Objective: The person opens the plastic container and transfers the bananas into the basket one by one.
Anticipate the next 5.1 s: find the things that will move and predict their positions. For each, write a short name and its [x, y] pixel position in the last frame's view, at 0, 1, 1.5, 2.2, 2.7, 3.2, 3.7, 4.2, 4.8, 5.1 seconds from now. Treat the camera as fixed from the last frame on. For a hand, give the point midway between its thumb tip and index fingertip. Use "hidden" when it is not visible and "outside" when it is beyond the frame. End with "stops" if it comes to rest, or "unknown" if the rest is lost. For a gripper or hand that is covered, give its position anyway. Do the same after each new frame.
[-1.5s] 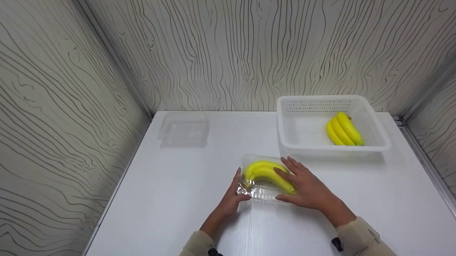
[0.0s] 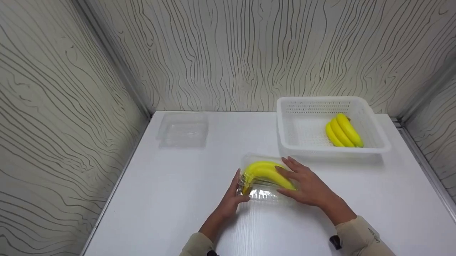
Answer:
clear plastic clamshell container: [268, 178] [268, 178] [268, 178] [269, 179] [269, 173] [269, 171] stops
right hand: [282, 184] [284, 180] [284, 180] [290, 166] [294, 147] [292, 138] [290, 133] [291, 126] [294, 127] [299, 131]

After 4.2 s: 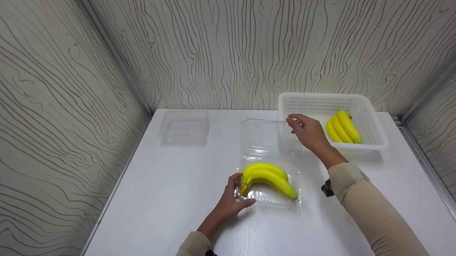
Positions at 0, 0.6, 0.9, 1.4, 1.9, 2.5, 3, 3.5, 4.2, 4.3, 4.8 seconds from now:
right hand: [292, 124] [295, 124] [299, 128] [290, 153] [275, 172] [271, 177] stops

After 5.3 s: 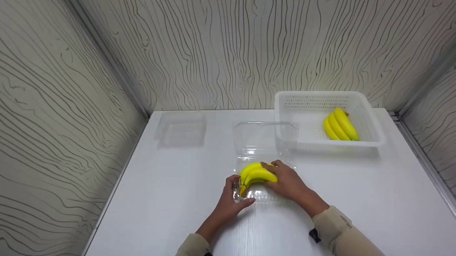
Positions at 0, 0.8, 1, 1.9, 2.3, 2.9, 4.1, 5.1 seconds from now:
bunch of yellow bananas: [264, 173] [264, 173] [264, 173] [265, 172] [265, 171] [267, 164] [290, 136] [311, 112]
right hand: [269, 178] [269, 178] [268, 178] [268, 178] [269, 177] [272, 170] [301, 145] [323, 122]

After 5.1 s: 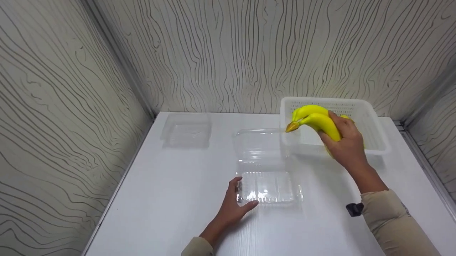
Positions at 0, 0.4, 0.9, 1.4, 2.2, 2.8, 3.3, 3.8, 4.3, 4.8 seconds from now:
bunch of yellow bananas: [317, 118] [320, 116] [320, 112] [314, 113] [312, 124] stops
right hand: [329, 128] [332, 124] [331, 119] [323, 120] [321, 130] [326, 134] stops

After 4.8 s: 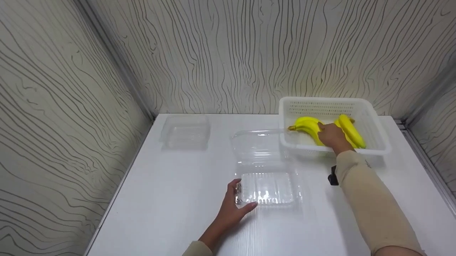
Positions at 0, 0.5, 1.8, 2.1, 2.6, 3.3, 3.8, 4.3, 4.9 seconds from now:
clear plastic clamshell container: [266, 171] [266, 171] [266, 170] [266, 170] [266, 171] [267, 176] [268, 180] stops
right hand: [325, 134] [325, 133] [302, 135] [299, 139] [300, 142] [304, 155] [307, 169] [309, 183] [309, 197]

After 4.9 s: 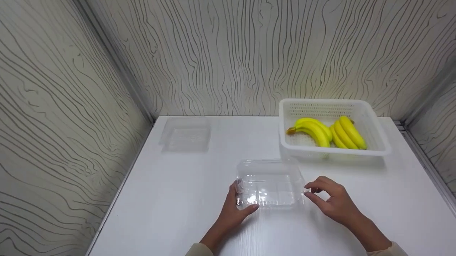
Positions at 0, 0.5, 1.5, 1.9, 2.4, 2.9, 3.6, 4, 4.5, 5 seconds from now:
left hand: [253, 196] [253, 196] [251, 194] [252, 195] [246, 194] [247, 200] [248, 205] stops
right hand: [310, 198] [310, 205] [309, 208] [307, 207] [306, 206] [309, 204] [308, 209] [304, 214] stops

